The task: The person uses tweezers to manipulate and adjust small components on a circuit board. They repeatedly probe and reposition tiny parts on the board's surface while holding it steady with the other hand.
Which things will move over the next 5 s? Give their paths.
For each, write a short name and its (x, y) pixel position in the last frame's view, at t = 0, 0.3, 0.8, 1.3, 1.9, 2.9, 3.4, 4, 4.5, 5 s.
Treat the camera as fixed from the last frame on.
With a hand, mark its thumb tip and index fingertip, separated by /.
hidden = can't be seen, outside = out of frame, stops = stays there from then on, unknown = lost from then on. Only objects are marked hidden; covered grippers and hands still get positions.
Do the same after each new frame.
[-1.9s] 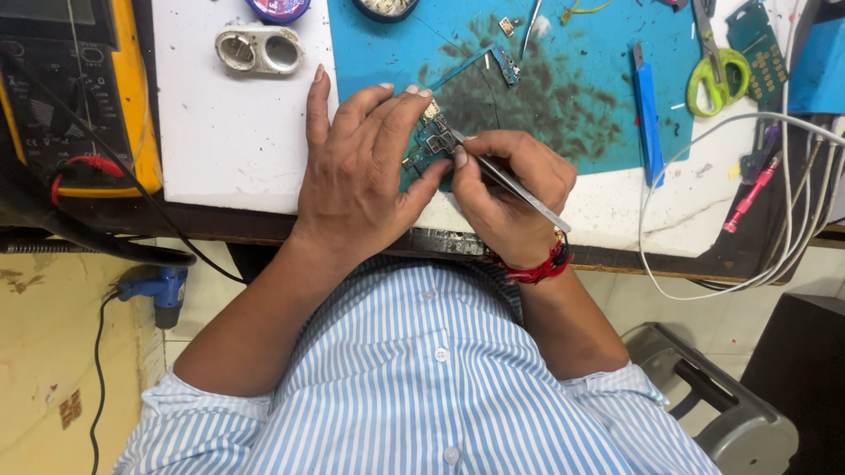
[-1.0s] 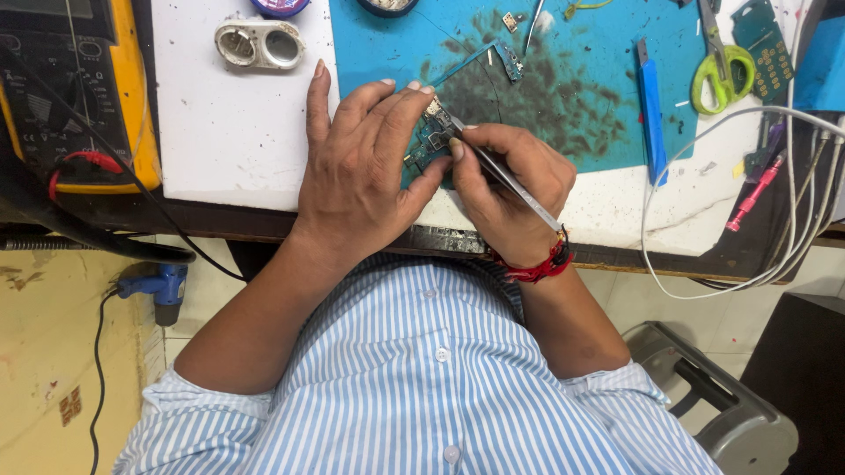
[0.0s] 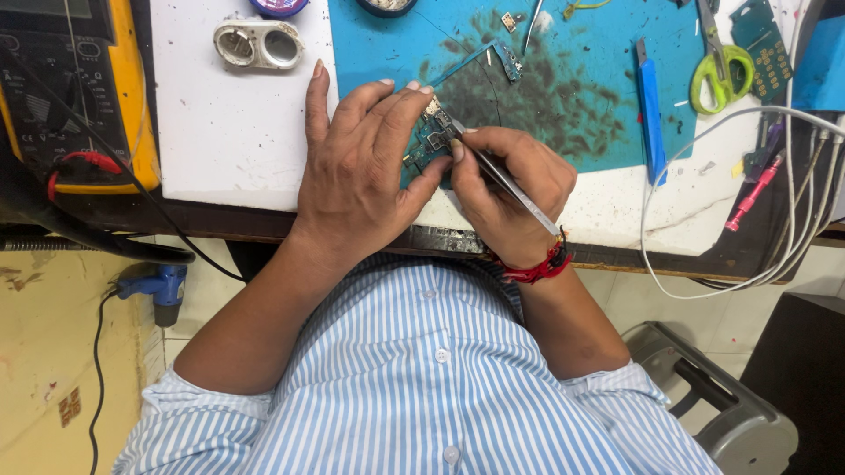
metal tweezers: (503, 177) (501, 179) (500, 182) (501, 183) (502, 183) (505, 185) (542, 165) (554, 196) (534, 185) (522, 186)
left hand: (446, 163)/(423, 92) (444, 164)/(423, 92) (446, 165)/(424, 93) (445, 165)/(424, 93) (446, 165)/(423, 93) (445, 165)/(422, 94) (455, 174)/(429, 125) (438, 242)/(411, 227) (441, 162)/(435, 77) (439, 159)/(428, 76)
right hand: (460, 146)/(472, 133) (458, 150)/(470, 137) (457, 152)/(469, 139) (460, 152)/(471, 139) (462, 152)/(475, 142) (464, 152)/(474, 143) (498, 146)/(520, 136) (521, 189)/(524, 171) (498, 162)/(505, 141) (485, 160)/(487, 147)

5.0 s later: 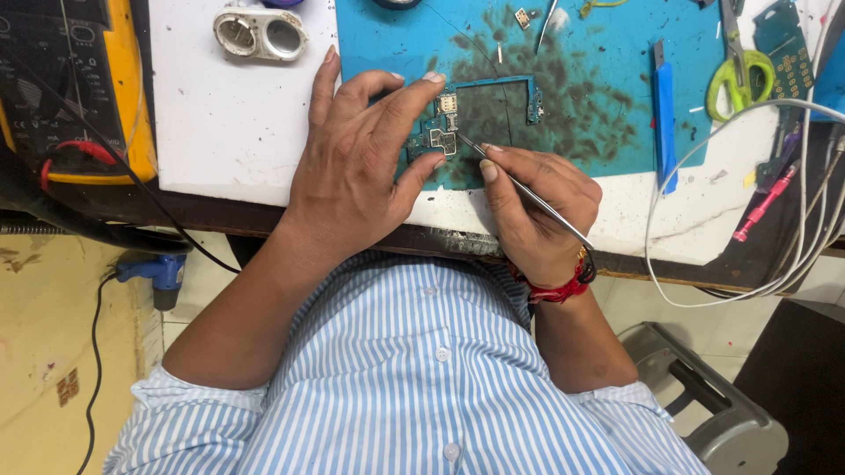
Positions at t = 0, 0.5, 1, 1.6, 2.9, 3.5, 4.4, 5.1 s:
metal tweezers: (526, 190) (527, 191) (527, 187) (529, 188) (526, 189) (526, 187) (536, 176) (552, 120)
right hand: (489, 162)/(492, 149) (492, 162)/(493, 150) (489, 162)/(492, 149) (490, 160)/(495, 145) (490, 163)/(493, 150) (490, 161)/(493, 148) (493, 155)/(497, 139) (494, 122)/(490, 117)

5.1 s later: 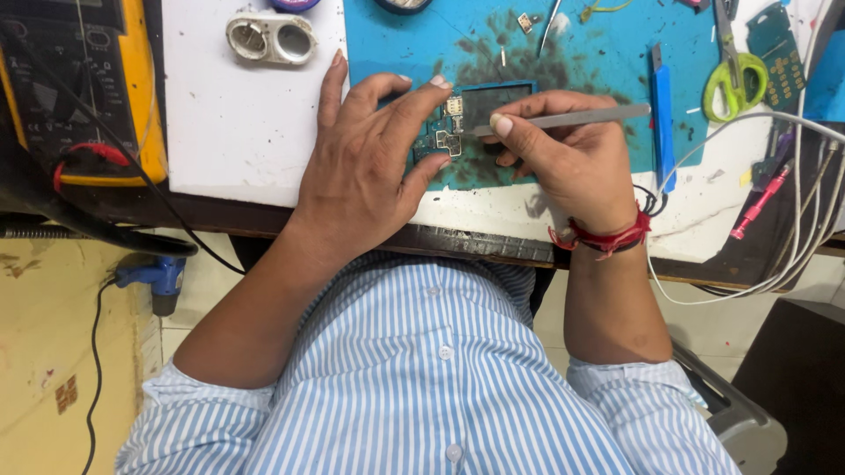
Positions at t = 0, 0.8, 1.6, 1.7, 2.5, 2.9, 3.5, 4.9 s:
metal tweezers: (557, 120) (554, 120) (556, 128) (554, 136) (511, 187) (508, 184) (517, 171) (526, 182)
right hand: (499, 122)/(495, 118) (499, 123)/(495, 116) (499, 126)/(495, 121) (497, 131)/(497, 123) (475, 160)/(480, 145) (474, 153)/(478, 138) (478, 143)/(483, 130) (483, 154)/(488, 144)

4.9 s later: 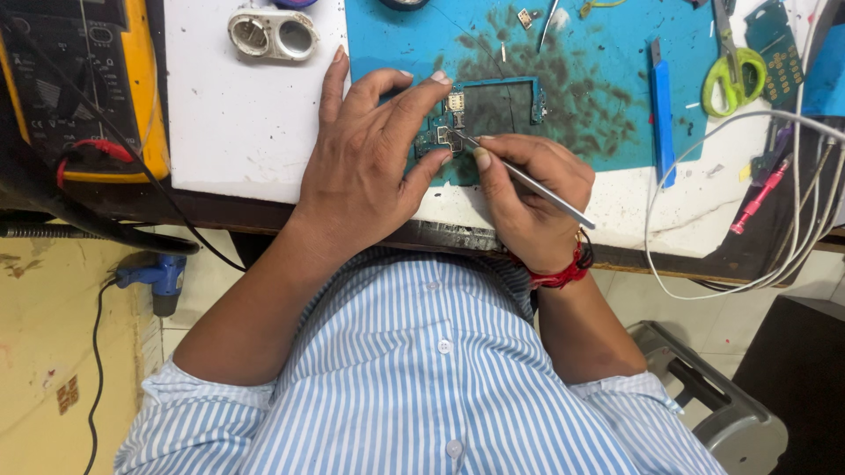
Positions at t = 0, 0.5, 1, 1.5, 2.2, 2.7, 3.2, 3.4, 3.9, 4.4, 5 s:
metal tweezers: (526, 179) (519, 185) (514, 184) (524, 182) (557, 167) (650, 116) (634, 105) (632, 104) (530, 181) (655, 153) (574, 176)
left hand: (449, 156)/(441, 78) (449, 154)/(442, 78) (448, 158)/(443, 82) (444, 158)/(438, 79) (456, 195)/(439, 177) (465, 177)/(447, 118) (457, 155)/(436, 71) (465, 161)/(437, 68) (456, 153)/(463, 109) (478, 193)/(468, 129) (473, 199)/(467, 133)
right hand: (483, 152)/(488, 142) (476, 155)/(482, 140) (473, 154)/(479, 139) (482, 151)/(486, 142) (533, 155)/(525, 154) (627, 96)/(630, 77) (607, 92)/(631, 59) (604, 93)/(626, 60) (485, 194)/(490, 164) (623, 125)/(638, 113) (542, 169)/(548, 148)

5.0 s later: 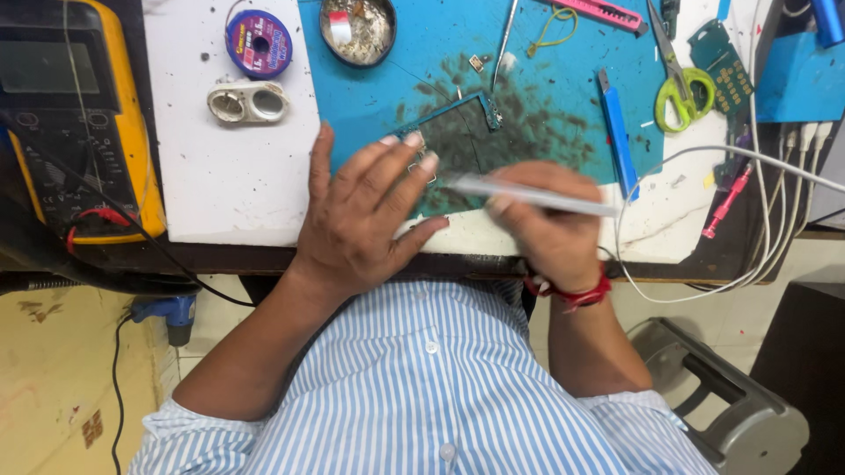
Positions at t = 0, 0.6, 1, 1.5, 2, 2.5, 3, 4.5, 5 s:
metal tweezers: (535, 197) (499, 209) (541, 213) (475, 229) (532, 206) (498, 239) (490, 250) (468, 216) (465, 212)
left hand: (443, 224)/(427, 166) (419, 226)/(427, 229) (420, 239)/(397, 210) (191, 89)/(187, 76) (163, 69)/(144, 77) (392, 179)/(414, 199) (396, 179)/(418, 198) (421, 195)/(377, 113) (423, 193)/(378, 115)
right hand: (504, 192)/(507, 173) (469, 210)/(461, 211) (508, 204)/(515, 185) (437, 228)/(452, 202) (504, 203)/(524, 181) (473, 235)/(490, 219) (460, 240)/(477, 230) (439, 197)/(447, 190) (440, 195)/(447, 188)

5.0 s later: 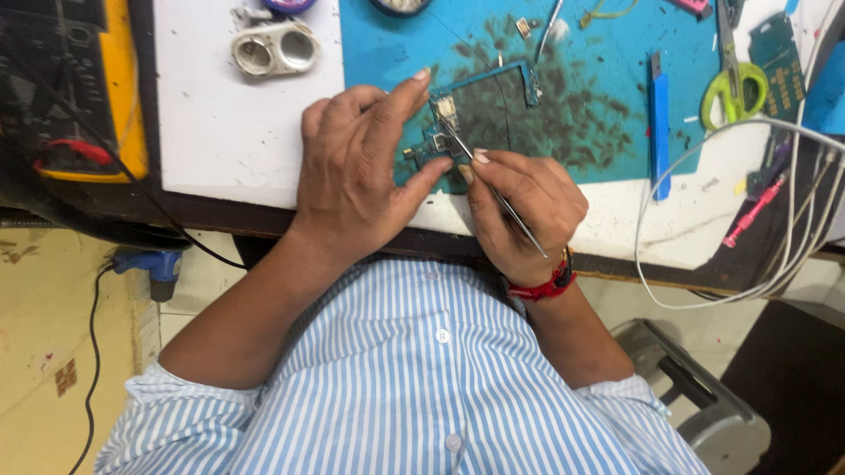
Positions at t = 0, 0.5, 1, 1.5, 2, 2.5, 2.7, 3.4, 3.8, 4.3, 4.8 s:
metal tweezers: (498, 194) (501, 194) (518, 202) (519, 199) (520, 201) (512, 185) (515, 187) (536, 178) (536, 179) (540, 173) (546, 170)
blue L-shaped phone circuit board: (446, 108) (446, 108) (446, 108) (446, 108) (446, 108) (446, 108) (448, 105) (455, 121) stops
left hand: (450, 168)/(418, 74) (450, 165)/(418, 71) (449, 166)/(419, 70) (452, 166)/(420, 72) (452, 166)/(424, 74) (453, 168)/(424, 77) (448, 165)/(425, 71) (423, 157)/(448, 70) (419, 153)/(448, 74) (433, 166)/(450, 111) (446, 171)/(439, 137)
right hand: (470, 173)/(482, 166) (474, 169)/(486, 167) (487, 171)/(498, 170) (493, 168)/(504, 167) (494, 168)/(507, 167) (483, 160)/(497, 156) (487, 158)/(500, 153) (498, 169)/(509, 154) (496, 177)/(506, 157) (502, 167)/(510, 153) (510, 160)/(521, 149)

